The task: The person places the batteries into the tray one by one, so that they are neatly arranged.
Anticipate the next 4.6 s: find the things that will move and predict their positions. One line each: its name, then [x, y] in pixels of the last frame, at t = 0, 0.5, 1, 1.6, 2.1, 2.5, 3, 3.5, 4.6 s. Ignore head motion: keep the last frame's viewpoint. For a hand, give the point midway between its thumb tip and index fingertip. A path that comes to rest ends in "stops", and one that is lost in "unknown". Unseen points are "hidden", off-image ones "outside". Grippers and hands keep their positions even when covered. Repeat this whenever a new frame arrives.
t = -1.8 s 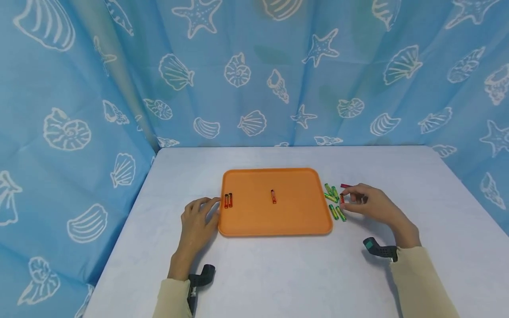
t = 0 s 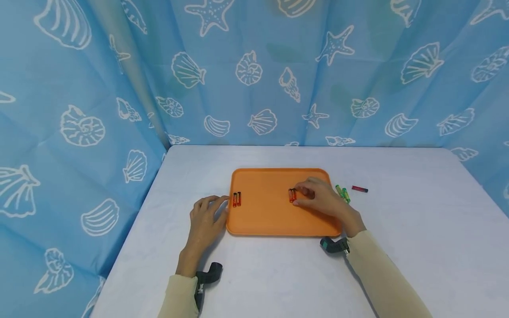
red and black battery: [290, 195] [280, 194] [273, 194] [264, 196] [258, 197] [253, 196] [247, 197] [241, 197] [243, 197]
red and black battery: [294, 195] [286, 194] [278, 195] [270, 196] [264, 196] [258, 196] [252, 197] [246, 198] [247, 198]
right hand: [297, 196] [288, 195] [280, 196] [273, 197] [266, 197] [261, 197] [255, 198] [250, 200] [251, 199]

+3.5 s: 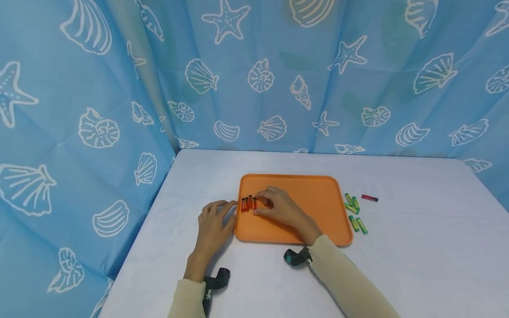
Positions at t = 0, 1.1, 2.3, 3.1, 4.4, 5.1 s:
right hand: [258, 205] [259, 205] [258, 204] [318, 194] [373, 196] [375, 196]

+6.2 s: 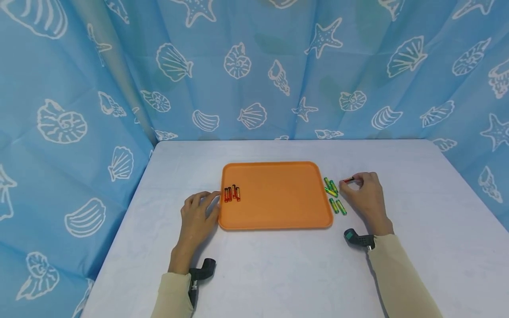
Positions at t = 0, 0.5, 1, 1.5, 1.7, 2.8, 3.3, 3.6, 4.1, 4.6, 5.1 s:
red and black battery: [348, 181] [313, 183] [286, 192] [272, 195] [267, 195] [252, 195] [246, 195] stops
right hand: [347, 180] [314, 184] [287, 193] [274, 195] [269, 195] [255, 195] [248, 194] [246, 194] [246, 194] [271, 193] [332, 194]

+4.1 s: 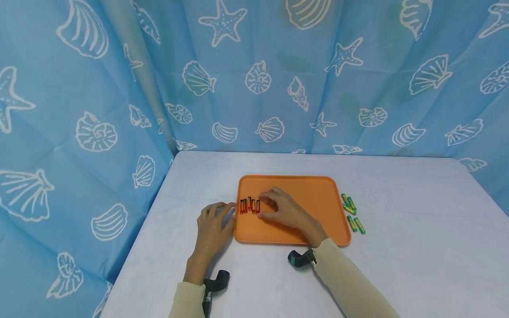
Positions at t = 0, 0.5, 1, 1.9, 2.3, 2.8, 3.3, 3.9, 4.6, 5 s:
green battery: [352, 223] [352, 223] [352, 223] [352, 223] [352, 223] [372, 241] [366, 231] [336, 223] [315, 218] [297, 215]
green battery: [360, 225] [360, 225] [360, 225] [358, 219] [363, 223] [370, 221] stops
right hand: [262, 206] [288, 206] [351, 210] [356, 219] [362, 227] [363, 237] [360, 229] [332, 220] [313, 218] [297, 215]

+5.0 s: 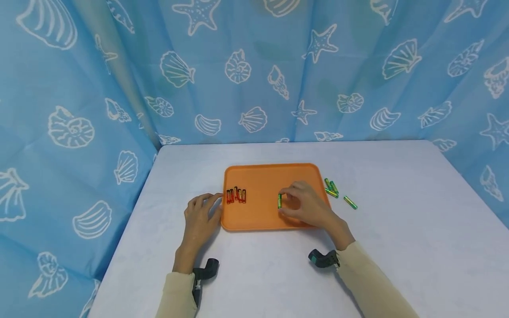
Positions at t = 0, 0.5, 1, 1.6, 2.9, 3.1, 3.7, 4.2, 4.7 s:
green battery: [280, 201] [265, 199] [254, 197] [249, 196] stops
right hand: [282, 202] [267, 200] [258, 199] [252, 197] [276, 196] [293, 197] [329, 199] [353, 201] [349, 201]

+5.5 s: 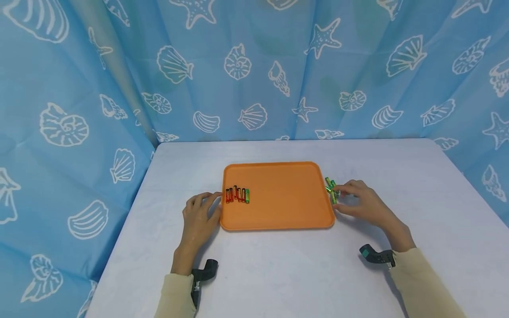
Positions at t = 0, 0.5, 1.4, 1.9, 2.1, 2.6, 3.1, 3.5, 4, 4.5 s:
green battery: [333, 197] [310, 197] [279, 197] [265, 195] [260, 195] [252, 193] stops
right hand: [333, 198] [311, 198] [281, 198] [267, 197] [263, 197] [255, 194] [254, 195] [259, 192] [296, 186] [326, 188]

